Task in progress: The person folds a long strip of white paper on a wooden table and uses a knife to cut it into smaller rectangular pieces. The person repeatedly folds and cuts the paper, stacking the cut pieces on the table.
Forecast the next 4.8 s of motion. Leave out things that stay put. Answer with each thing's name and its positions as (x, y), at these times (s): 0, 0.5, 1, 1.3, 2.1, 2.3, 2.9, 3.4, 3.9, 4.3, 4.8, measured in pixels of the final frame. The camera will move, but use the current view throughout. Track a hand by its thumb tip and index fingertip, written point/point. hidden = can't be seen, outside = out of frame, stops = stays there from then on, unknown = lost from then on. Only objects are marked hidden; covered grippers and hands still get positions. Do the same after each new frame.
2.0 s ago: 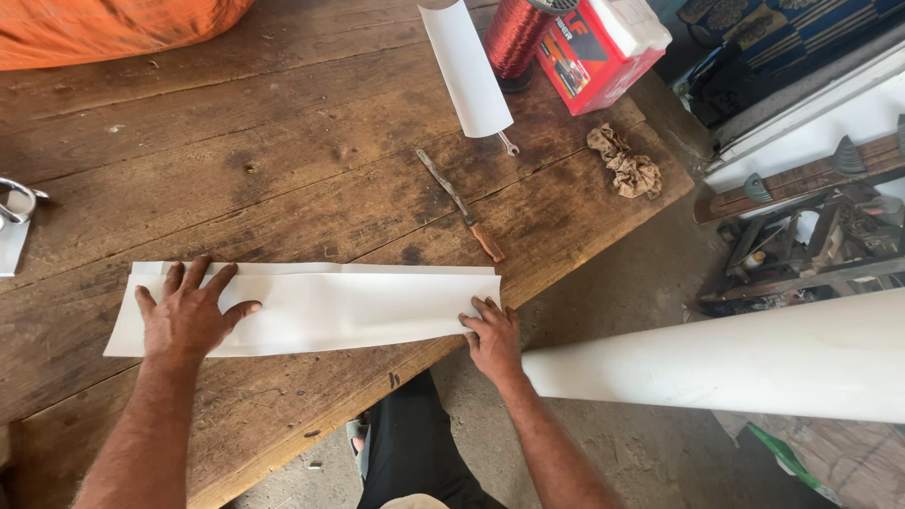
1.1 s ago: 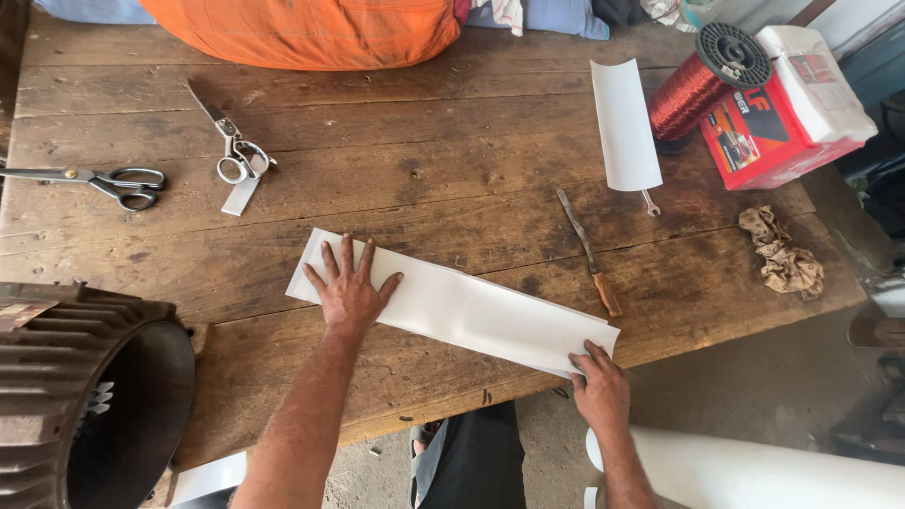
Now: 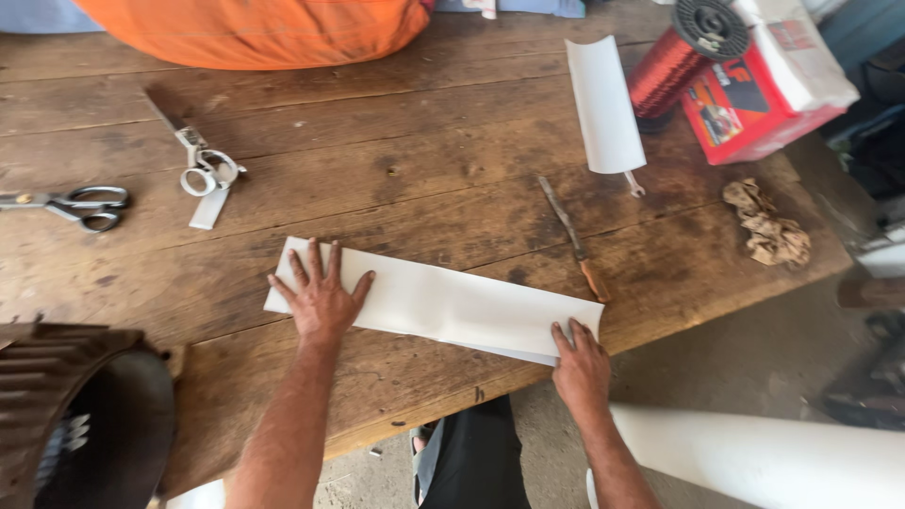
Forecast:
left hand: (372, 276)/(337, 239) (371, 279)/(335, 242) (365, 285)/(330, 246) (366, 283)/(329, 246) (375, 290)/(325, 242) (376, 292)/(329, 244) (367, 292)/(322, 244) (371, 293)/(325, 245) (366, 285)/(318, 236) (377, 289)/(326, 242) (369, 287)/(324, 245)
right hand: (562, 356)/(557, 325) (574, 350)/(570, 330) (566, 354)/(565, 340) (569, 354)/(568, 336) (424, 311)/(442, 277) (479, 312)/(505, 284) (500, 316)/(529, 293) (515, 317)/(547, 298) (564, 336)/(607, 342) (580, 346)/(605, 352) (580, 345)/(600, 341)

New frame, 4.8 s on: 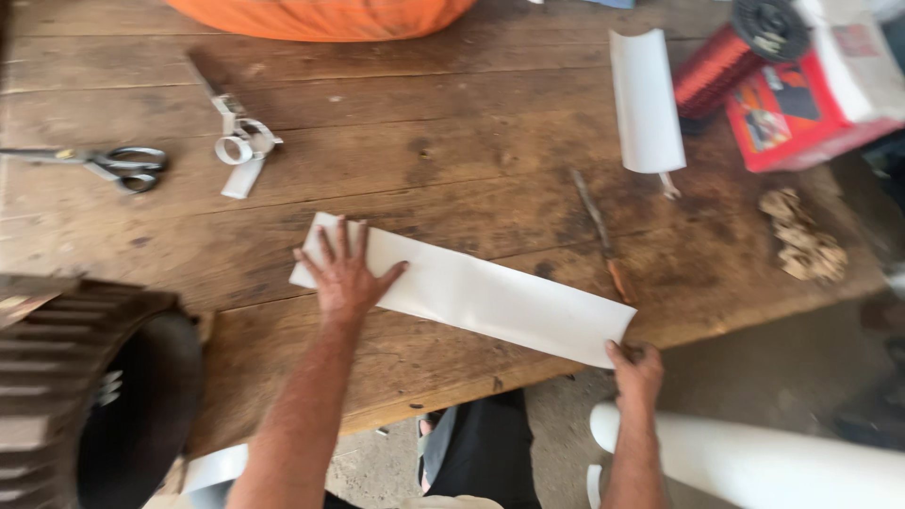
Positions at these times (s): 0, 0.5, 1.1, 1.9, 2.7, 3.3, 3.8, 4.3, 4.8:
long smooth white paper strip: (461, 291) (455, 294) (452, 291) (418, 354) (382, 354) (416, 347) (429, 348) (440, 334) (420, 314)
creased white paper strip: hidden hidden hidden (407, 263) (482, 158) stops
left hand: (405, 266)/(361, 220) (400, 271)/(360, 220) (388, 279)/(346, 232) (341, 366)/(291, 333) (326, 357)/(275, 327) (335, 365)/(284, 334) (340, 365)/(301, 332) (359, 359)/(327, 329) (379, 371)/(343, 331)
right hand: (608, 341)/(629, 339) (608, 349)/(626, 350) (609, 329)/(621, 320) (490, 306)/(521, 253) (463, 189)/(482, 143) (610, 354)/(627, 321) (597, 334)/(582, 309) (472, 313)/(487, 292) (475, 300)/(481, 274)

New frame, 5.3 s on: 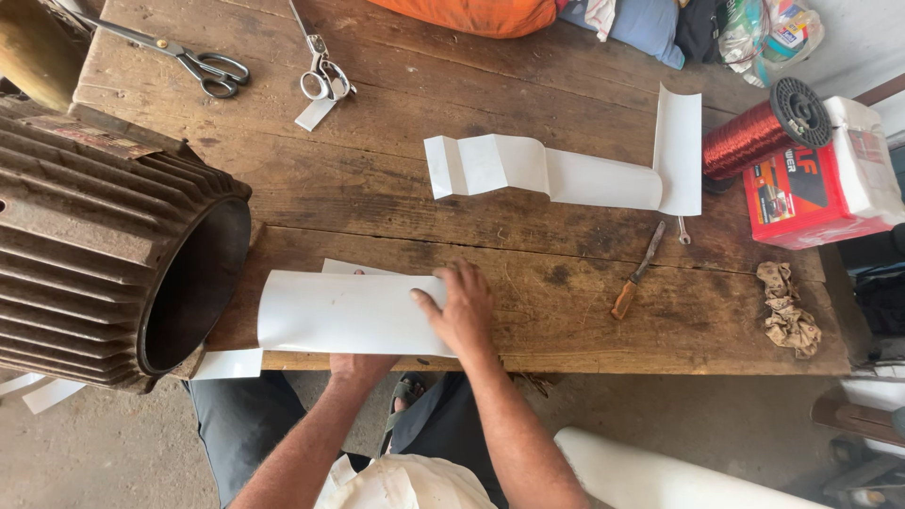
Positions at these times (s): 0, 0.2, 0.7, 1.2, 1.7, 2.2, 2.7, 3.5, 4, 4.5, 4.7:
long smooth white paper strip: (368, 312) (356, 315) (412, 302) (411, 300) (411, 299) (411, 299) (408, 297) (405, 298) (401, 301) (411, 296) (410, 295)
left hand: (404, 329)/(388, 289) (399, 326)/(391, 285) (406, 336)/(398, 302) (410, 341)/(408, 317) (408, 319)/(393, 282) (405, 315)/(388, 282) (407, 313)/(390, 276) (407, 316)/(393, 283) (377, 329)/(372, 291) (376, 345)/(354, 305) (373, 338)/(351, 292)
right hand: (413, 297)/(441, 271) (391, 310)/(416, 271) (466, 291)/(488, 269) (459, 291)/(482, 269) (482, 285)/(488, 268) (475, 287)/(490, 272) (473, 286)/(486, 272) (459, 291)/(470, 272) (389, 313)/(376, 289) (391, 300)/(404, 267) (389, 300)/(397, 267)

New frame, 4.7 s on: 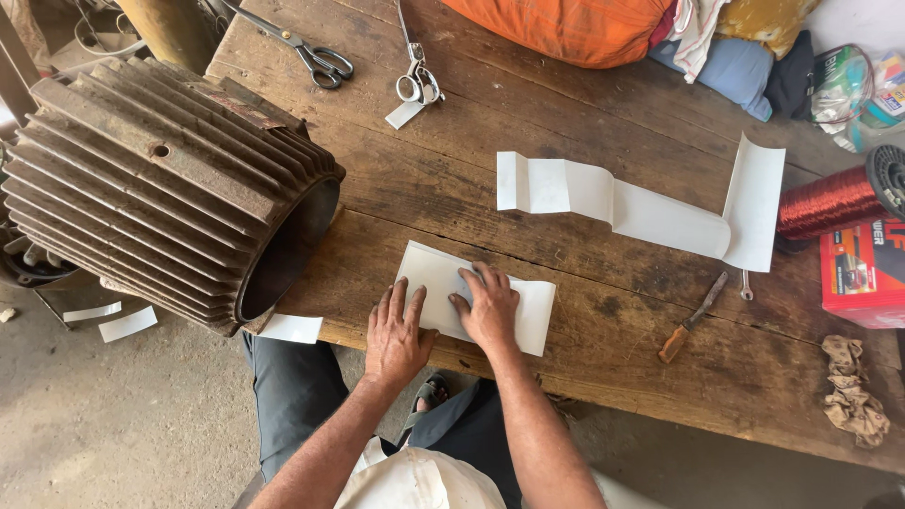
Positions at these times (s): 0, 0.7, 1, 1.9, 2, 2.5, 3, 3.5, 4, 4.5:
small rectangular white paper piece: (291, 328) (291, 328) (291, 328) (291, 328) (291, 328) (390, 349) (397, 277) stops
left hand: (432, 333)/(421, 286) (421, 324)/(413, 278) (428, 327)/(425, 283) (313, 353)/(276, 337) (302, 346)/(279, 327) (364, 346)/(366, 339) (395, 289)/(397, 264) stops
right hand: (451, 301)/(463, 272) (439, 306)/(447, 252) (428, 306)/(441, 258) (429, 299)/(442, 269) stops

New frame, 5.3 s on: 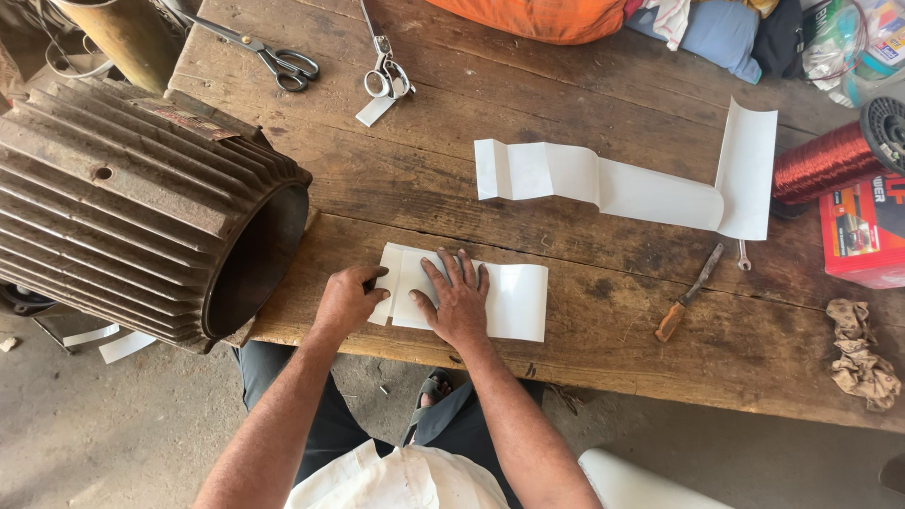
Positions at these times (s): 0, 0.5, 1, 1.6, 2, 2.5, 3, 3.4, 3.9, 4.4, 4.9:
left hand: (388, 295)/(383, 270) (392, 295)/(387, 270) (393, 294)/(386, 270) (392, 295)/(386, 271) (391, 296)/(385, 271) (378, 286)/(369, 255) (390, 292)/(378, 265) stops

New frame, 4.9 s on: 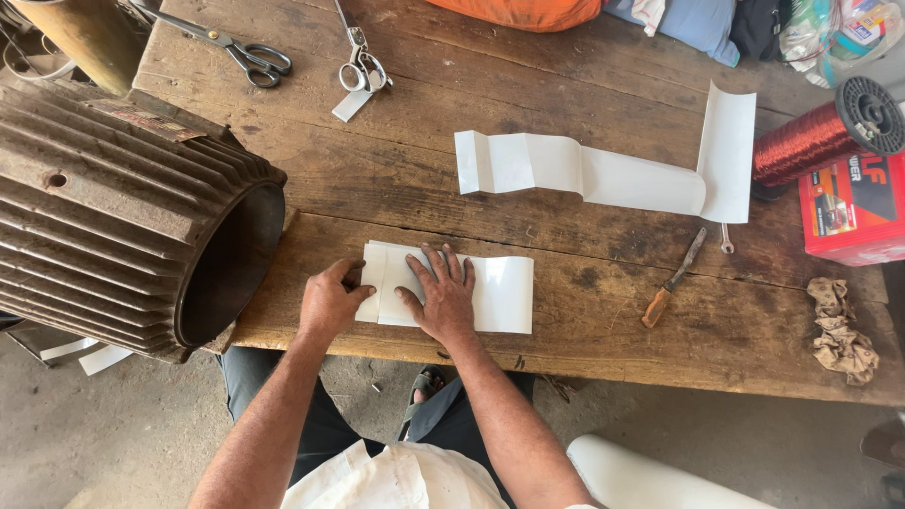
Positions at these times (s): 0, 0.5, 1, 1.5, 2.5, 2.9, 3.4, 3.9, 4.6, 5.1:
small rectangular white paper piece: (369, 284) (358, 277) (359, 276) (360, 277) (353, 279) (356, 279) (354, 291) (357, 288) (358, 287) (342, 286)
left hand: (373, 291)/(360, 262) (360, 281)/(348, 244) (359, 281)/(354, 261) (361, 282)/(352, 262) (350, 277)/(339, 251) (348, 272)/(338, 250) (346, 288)/(341, 269) (350, 285)/(348, 271) (349, 283)/(346, 270) (329, 282)/(328, 272)

